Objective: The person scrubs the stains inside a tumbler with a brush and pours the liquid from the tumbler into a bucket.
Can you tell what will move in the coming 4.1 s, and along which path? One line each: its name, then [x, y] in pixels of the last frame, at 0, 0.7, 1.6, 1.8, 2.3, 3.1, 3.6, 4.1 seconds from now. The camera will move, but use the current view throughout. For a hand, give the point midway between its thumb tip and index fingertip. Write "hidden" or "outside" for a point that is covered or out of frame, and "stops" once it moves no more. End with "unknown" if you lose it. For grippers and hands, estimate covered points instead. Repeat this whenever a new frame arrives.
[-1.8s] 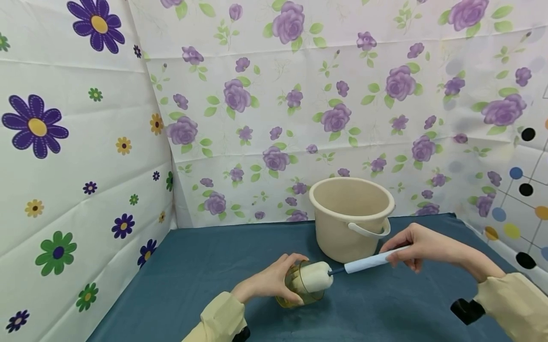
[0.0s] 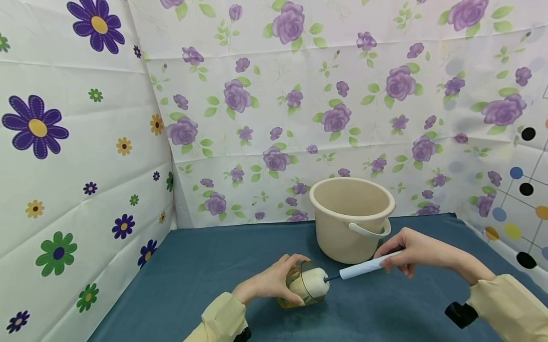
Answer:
sponge brush with light blue handle: [348, 273] [341, 275] [338, 278] [337, 278] [336, 274] [340, 278] [340, 272] [346, 276]
right hand: [374, 260] [367, 260] [362, 263] [362, 264] [361, 261] [365, 264] [365, 260] [371, 263]

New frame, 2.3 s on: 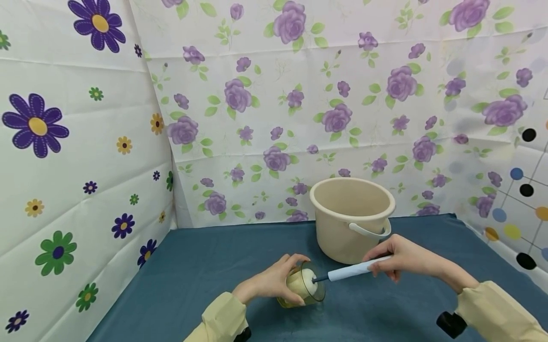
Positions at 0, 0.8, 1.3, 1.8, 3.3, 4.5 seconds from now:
sponge brush with light blue handle: [337, 275] [340, 279] [341, 273] [346, 277] [348, 270] [352, 274]
right hand: [361, 261] [366, 265] [366, 260] [372, 264] [374, 257] [381, 260]

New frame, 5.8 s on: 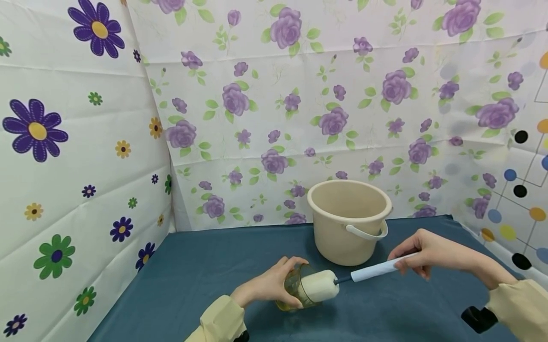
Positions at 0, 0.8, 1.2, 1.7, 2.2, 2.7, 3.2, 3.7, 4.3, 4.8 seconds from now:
sponge brush with light blue handle: [360, 275] [354, 267] [358, 267] [360, 276] [355, 272] [354, 267] [357, 268] [358, 277] [350, 269] [351, 270]
right hand: [389, 260] [384, 252] [388, 253] [390, 260] [386, 257] [383, 253] [385, 254] [386, 260] [379, 255] [378, 255]

